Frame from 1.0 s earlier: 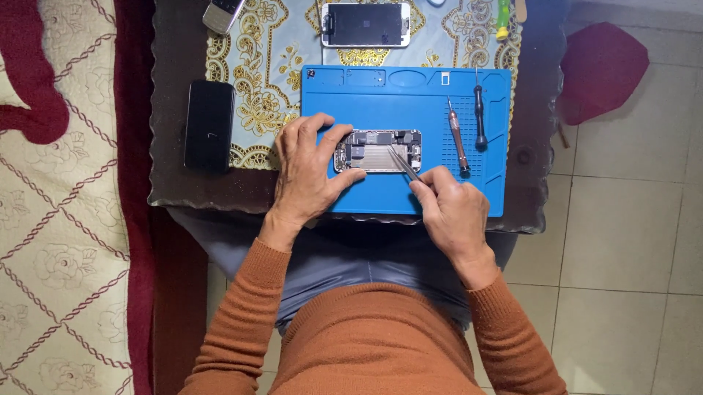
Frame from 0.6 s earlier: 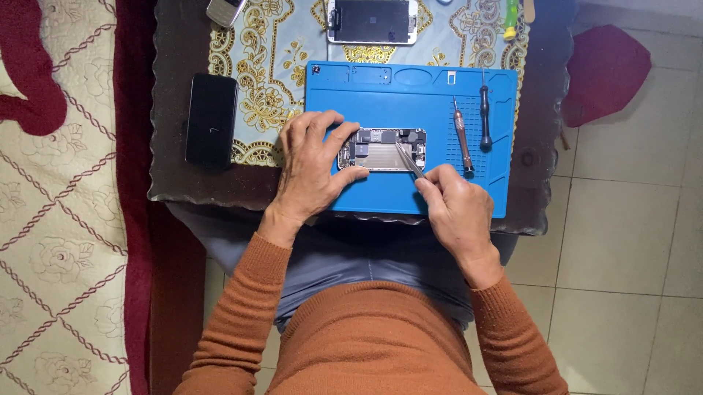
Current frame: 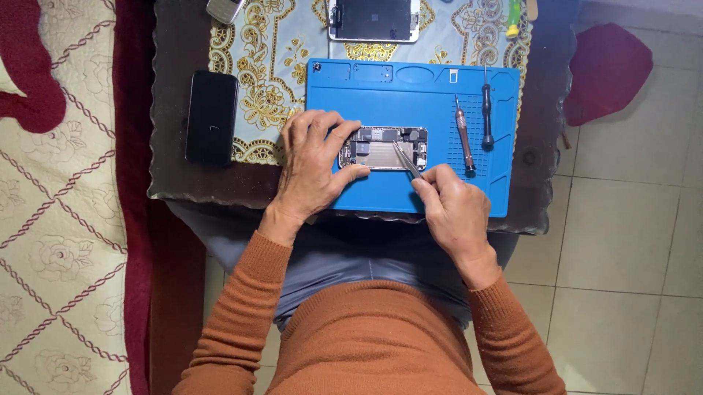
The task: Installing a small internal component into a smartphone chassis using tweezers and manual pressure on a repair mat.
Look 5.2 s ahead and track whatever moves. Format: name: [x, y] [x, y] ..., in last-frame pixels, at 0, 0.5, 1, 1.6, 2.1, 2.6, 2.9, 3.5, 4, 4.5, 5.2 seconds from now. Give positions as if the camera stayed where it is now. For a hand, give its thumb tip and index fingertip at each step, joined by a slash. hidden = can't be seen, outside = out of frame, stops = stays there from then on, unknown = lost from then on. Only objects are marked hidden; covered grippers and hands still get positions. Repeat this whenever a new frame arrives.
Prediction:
metal tweezers: [408, 161] [401, 161] [393, 160] [381, 158] [382, 154] [384, 156] [385, 157] [385, 159] [417, 130] [454, 95] [465, 92]
phone logic board: [388, 135] [388, 135] [386, 135] [384, 132] [384, 132] [384, 132] [384, 133] [382, 136] [395, 122] [443, 67] [455, 66]
left hand: [372, 169]/[360, 125] [372, 172]/[355, 125] [371, 173]/[351, 123] [370, 174]/[351, 123] [370, 172]/[353, 122] [350, 180]/[331, 160] [346, 178]/[331, 164] [340, 174]/[332, 164] stops
right hand: [420, 181]/[423, 190] [411, 182]/[418, 190] [404, 177]/[411, 187] [392, 174]/[400, 181] [394, 173]/[403, 180] [393, 176]/[405, 182] [396, 178]/[405, 182] [397, 176]/[401, 183] [423, 169]/[418, 180] [467, 112]/[459, 125] [477, 107]/[469, 117]

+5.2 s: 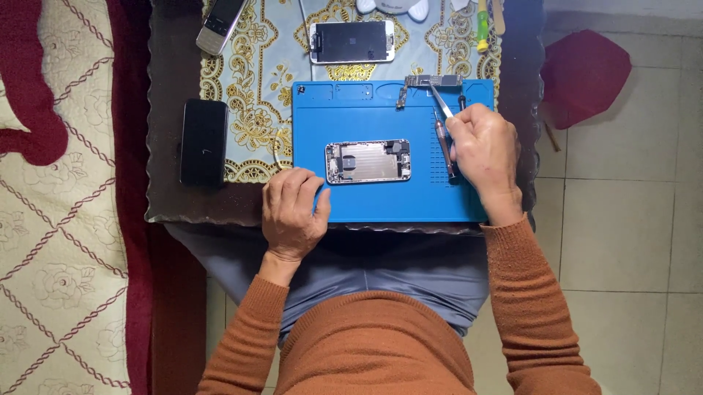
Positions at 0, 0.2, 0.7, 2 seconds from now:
metal tweezers: [443, 104] [441, 104] [467, 105] [464, 132]
right hand: [455, 118]/[449, 127] [455, 119]/[450, 128] [481, 122]/[480, 130] [478, 155]/[477, 158]

